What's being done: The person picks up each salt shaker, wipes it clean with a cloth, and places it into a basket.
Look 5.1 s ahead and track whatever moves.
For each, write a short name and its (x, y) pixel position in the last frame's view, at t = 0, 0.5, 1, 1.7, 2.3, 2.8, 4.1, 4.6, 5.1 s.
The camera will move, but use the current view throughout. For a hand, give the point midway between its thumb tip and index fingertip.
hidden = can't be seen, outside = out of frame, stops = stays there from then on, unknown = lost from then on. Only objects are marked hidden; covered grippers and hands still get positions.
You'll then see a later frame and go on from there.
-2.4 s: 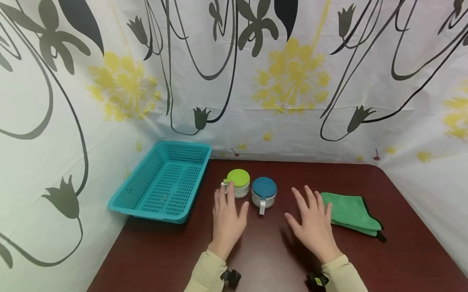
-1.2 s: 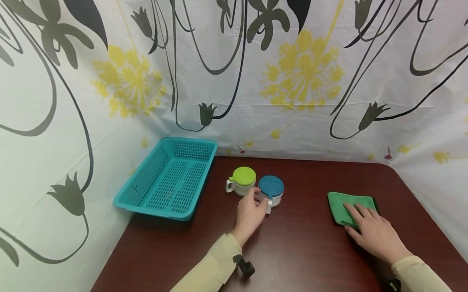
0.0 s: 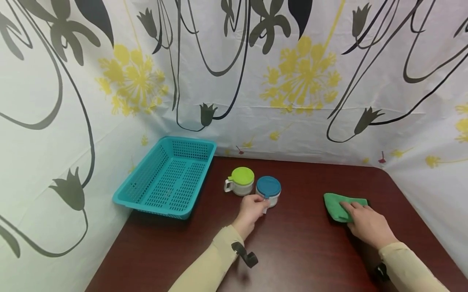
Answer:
white salt shaker with blue lid: (268, 191) (269, 195) (264, 195) (253, 192) (254, 194) (260, 199) (258, 204) stops
green cloth: (344, 207) (343, 207) (340, 206) (341, 206) (323, 193) (281, 192) (268, 195) stops
left hand: (273, 202) (270, 202) (262, 201) (249, 202) (249, 205) (253, 209) (252, 212) stops
right hand: (349, 214) (349, 213) (347, 211) (351, 208) (336, 194) (298, 191) (283, 194) stops

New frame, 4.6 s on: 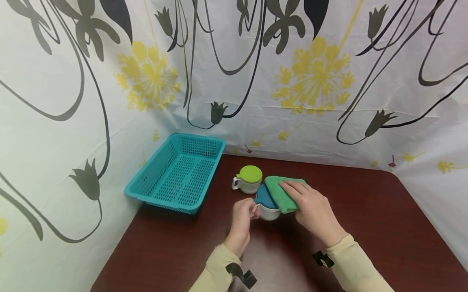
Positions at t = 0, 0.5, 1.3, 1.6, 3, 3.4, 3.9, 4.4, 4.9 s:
green cloth: (283, 192) (282, 192) (268, 201) (268, 201) (282, 193) (283, 193) (280, 191) (272, 200) (281, 195)
right hand: (293, 194) (293, 194) (276, 203) (277, 203) (295, 194) (296, 193) (293, 192) (282, 200) (295, 196)

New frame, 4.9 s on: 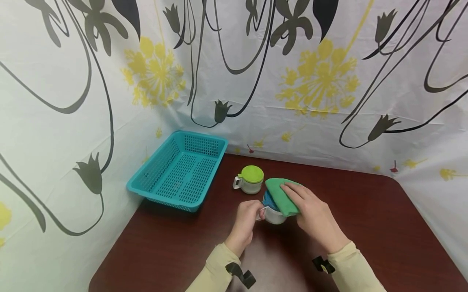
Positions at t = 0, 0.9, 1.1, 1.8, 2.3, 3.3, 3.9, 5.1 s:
white salt shaker with blue lid: (273, 208) (276, 204) (276, 204) (267, 201) (272, 189) (269, 196) (267, 195) (265, 198)
green cloth: (283, 196) (292, 193) (293, 194) (284, 203) (279, 214) (277, 225) (280, 229) (290, 209)
right hand: (297, 197) (303, 196) (304, 196) (294, 206) (287, 218) (284, 227) (289, 228) (301, 211)

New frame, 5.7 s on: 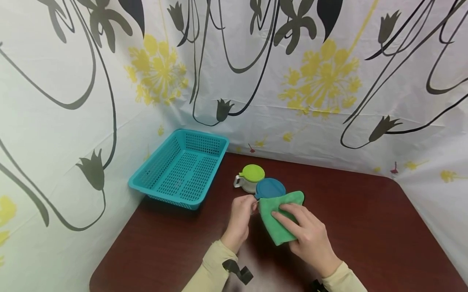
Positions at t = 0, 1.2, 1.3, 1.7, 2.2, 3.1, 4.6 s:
green cloth: (280, 216) (280, 229) (282, 227) (291, 219) (306, 202) (289, 199) (288, 212)
right hand: (289, 220) (293, 226) (296, 225) (304, 219) (320, 204) (299, 199) (293, 211)

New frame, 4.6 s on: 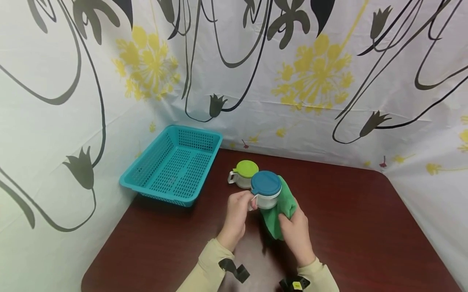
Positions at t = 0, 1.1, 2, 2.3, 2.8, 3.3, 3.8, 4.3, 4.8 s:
white salt shaker with blue lid: (266, 190) (272, 191) (274, 192) (275, 191) (276, 191) (277, 194) (277, 194) (274, 195) (275, 198)
green cloth: (282, 208) (308, 184) (295, 200) (294, 203) (296, 205) (296, 206) (297, 205) (296, 202) (299, 188)
right hand: (287, 206) (319, 180) (297, 198) (296, 203) (298, 204) (298, 204) (298, 203) (296, 196) (301, 182)

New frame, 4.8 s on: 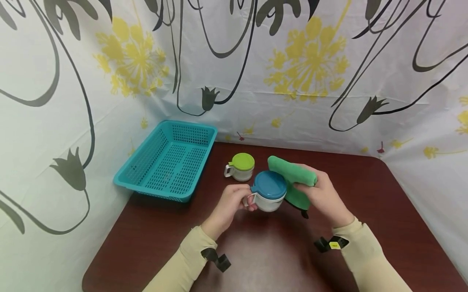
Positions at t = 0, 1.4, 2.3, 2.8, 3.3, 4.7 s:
white salt shaker with blue lid: (270, 191) (275, 199) (273, 201) (275, 210) (276, 215) (278, 216)
green cloth: (294, 180) (290, 203) (291, 203) (287, 189) (292, 192) (281, 206)
left hand: (255, 197) (257, 200) (255, 202) (255, 208) (256, 210) (259, 210)
right hand: (295, 174) (284, 200) (282, 198) (287, 189) (290, 190) (273, 205)

